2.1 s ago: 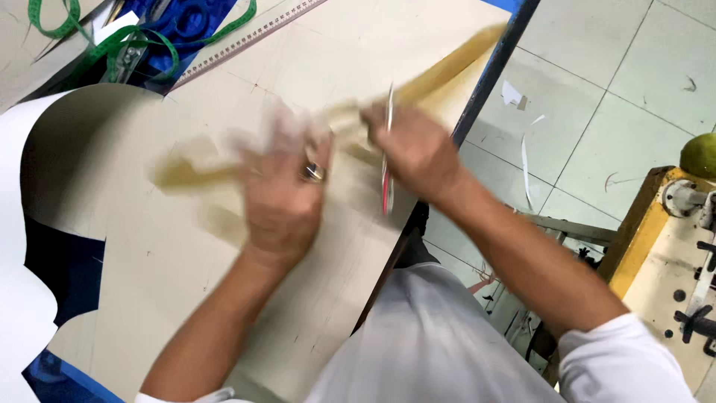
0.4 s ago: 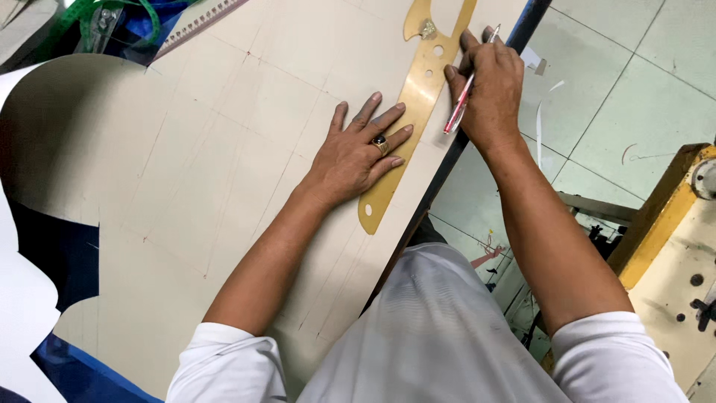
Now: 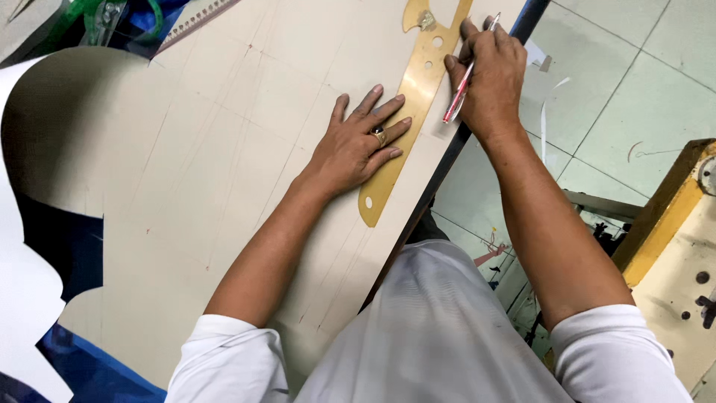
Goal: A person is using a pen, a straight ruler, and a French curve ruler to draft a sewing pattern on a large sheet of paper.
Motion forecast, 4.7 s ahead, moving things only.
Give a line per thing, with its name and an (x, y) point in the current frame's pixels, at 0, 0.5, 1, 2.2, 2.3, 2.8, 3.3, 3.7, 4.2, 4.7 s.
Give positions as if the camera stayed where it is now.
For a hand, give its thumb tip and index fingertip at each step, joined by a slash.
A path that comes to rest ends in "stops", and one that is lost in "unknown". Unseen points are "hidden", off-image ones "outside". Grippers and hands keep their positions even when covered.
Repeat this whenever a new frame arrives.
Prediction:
red and clear pen: (470, 72) (467, 74) (453, 102) (435, 118) (435, 118) (441, 115) (442, 115) (444, 113) (441, 116) (528, 33)
left hand: (397, 150)/(411, 120) (398, 153)/(412, 124) (399, 153)/(413, 124) (400, 153)/(413, 126) (400, 153)/(413, 126) (400, 151)/(414, 123) (399, 149)/(413, 120) (401, 152)/(413, 120) (407, 146)/(421, 99) (406, 148)/(422, 98)
right hand: (449, 64)/(464, 42) (456, 60)/(461, 30) (437, 85)/(451, 58) (423, 93)/(433, 93) (422, 92)/(433, 88) (428, 96)/(437, 91) (436, 97)/(439, 81) (436, 97)/(438, 73) (429, 94)/(439, 101) (501, 14)/(492, 5)

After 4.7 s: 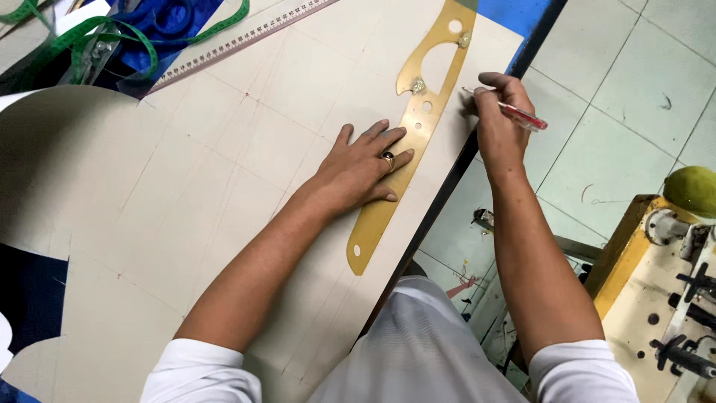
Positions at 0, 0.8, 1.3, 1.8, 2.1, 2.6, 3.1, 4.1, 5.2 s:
yellow French curve ruler: (421, 112) (418, 114) (418, 115) (420, 115) (408, 120) (383, 126) (382, 113) (264, 219) (357, 283)
red and clear pen: (507, 109) (419, 253) (472, 124) (425, 219) (421, 322) (455, 337) (496, 175) (460, 59) (440, 120)
left hand: (394, 198)/(410, 153) (395, 197)/(414, 156) (397, 200)/(411, 153) (395, 197)/(413, 152) (380, 194)/(394, 153) (300, 208)/(274, 173) (329, 192)/(300, 171) (256, 309)/(236, 313) (322, 362)/(293, 377)
right hand: (484, 91)/(476, 81) (404, 215)/(403, 219) (454, 106)/(455, 109) (411, 189)/(415, 189) (397, 278)/(397, 277) (433, 315)/(438, 301) (464, 154)/(470, 144) (423, 67)/(415, 61) (444, 144)/(424, 137)

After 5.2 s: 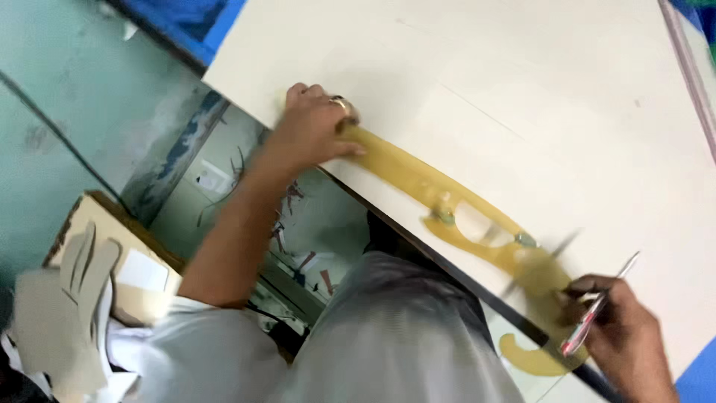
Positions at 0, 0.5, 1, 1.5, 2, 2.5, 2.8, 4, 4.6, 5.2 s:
yellow French curve ruler: (431, 196) (445, 215) (446, 232) (454, 237) (459, 235) (464, 232) (469, 237) (473, 241) stops
red and clear pen: (600, 305) (588, 288) (573, 313) (581, 320) (581, 316) (589, 309) (575, 314) (569, 320) (572, 324) (571, 318)
left hand: (363, 154)/(349, 124) (414, 175)/(364, 145) (416, 183)/(371, 152) (419, 186)/(375, 155) (425, 190)/(373, 151) (437, 201)/(370, 154) (440, 201)/(373, 154) (440, 202)/(377, 155) stops
right hand: (567, 304)/(577, 284) (554, 294)/(573, 289) (542, 313)/(566, 312) (546, 322)/(573, 321) (551, 319)/(574, 315) (554, 318)/(574, 302) (537, 325)/(561, 318) (540, 321)/(558, 319) stops

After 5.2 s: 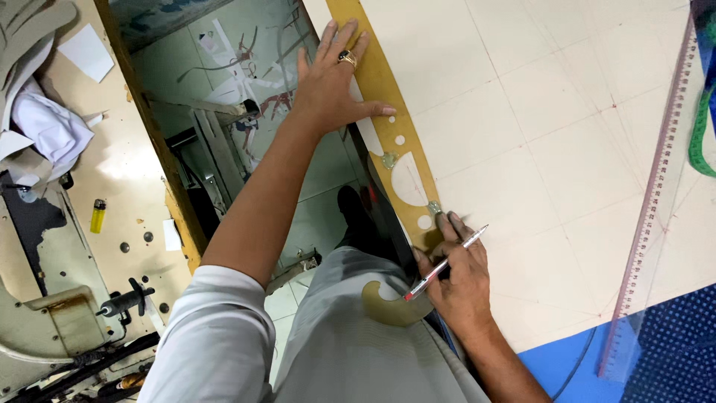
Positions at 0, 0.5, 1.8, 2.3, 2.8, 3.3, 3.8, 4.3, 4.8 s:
yellow French curve ruler: (401, 148) (403, 149) (401, 147) (395, 138) (375, 121) (390, 137) (396, 179) (395, 200) (565, 105)
red and clear pen: (444, 263) (446, 261) (447, 260) (527, 178) outside (440, 104) (450, 285) (445, 259) (667, 193)
left hand: (394, 113)/(365, 34) (396, 112)/(365, 34) (395, 112)/(364, 33) (398, 110)/(367, 31) (398, 112)/(364, 36) (398, 116)/(365, 38) (390, 148)/(361, 74) (365, 169)/(341, 147) (331, 278)/(325, 275)
right hand: (416, 253)/(437, 258) (413, 254)/(439, 255) (416, 251)/(439, 251) (485, 143)/(466, 128) outside (422, 89)/(413, 90) (429, 287)/(458, 256) (420, 282)/(457, 245) (624, 189)/(628, 187)

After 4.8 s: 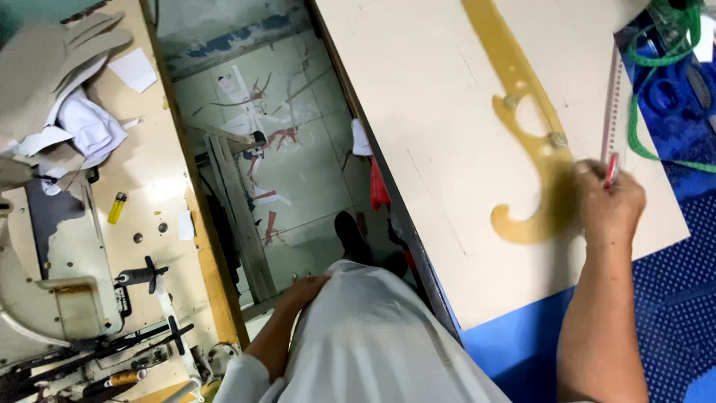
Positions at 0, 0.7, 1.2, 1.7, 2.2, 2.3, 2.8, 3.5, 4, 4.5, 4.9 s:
yellow French curve ruler: (521, 90) (550, 210) stops
red and clear pen: (611, 171) (632, 241) (652, 282) (494, 328) (525, 330) (532, 331) (492, 319) (449, 279) (429, 261) (497, 317) (484, 301)
clear straight ruler with pink edge: (614, 118) (607, 195) (619, 235) (518, 229) (375, 128) (378, 121) (380, 128) (368, 128) (364, 122) (370, 148) (388, 138)
left hand: (331, 276)/(324, 278) (330, 205)/(333, 198) (408, 116)/(411, 117) (409, 84)/(413, 84) (378, 125)/(379, 125) (374, 110)/(369, 108) (380, 126)/(371, 127) (393, 176)/(396, 171) (362, 117)/(360, 130) (362, 116)/(352, 108) (384, 122)/(371, 111)
right hand: (578, 170)/(582, 171) (587, 240)/(627, 258) (611, 274)/(633, 298) (468, 292)/(494, 301) (466, 264)/(473, 262) (556, 319)/(518, 303) (483, 295)/(485, 290) (407, 264)/(434, 272) (393, 246)/(415, 256) (498, 308)/(495, 293) (471, 284)/(474, 276)

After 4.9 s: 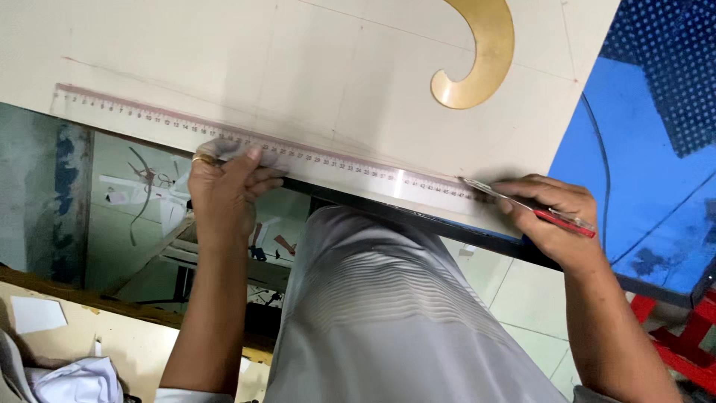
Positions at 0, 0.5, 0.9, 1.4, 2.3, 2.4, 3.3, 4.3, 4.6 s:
red and clear pen: (528, 207) (524, 206) (526, 205) (506, 197) (482, 183) (488, 186) (442, 166) (389, 143) (336, 124)
clear straight ruler with pink edge: (280, 154) (262, 137) (248, 125) (252, 123) (249, 120) (253, 122) (257, 123) (160, 95) (153, 90)
left hand: (256, 148)/(233, 148) (251, 130)/(226, 132) (250, 118)/(218, 130) (252, 116)/(219, 131) (253, 116)/(230, 132) (253, 116)/(237, 132) (254, 116)/(237, 119) (151, 86)/(126, 92) (155, 85)/(125, 98)
right hand: (500, 202)/(495, 191) (495, 199)/(489, 192) (494, 198)/(487, 192) (476, 188)/(470, 183) (450, 177)/(443, 171) (456, 179)/(448, 173) (412, 165)/(407, 155) (363, 141)/(353, 134) (311, 127)/(302, 115)

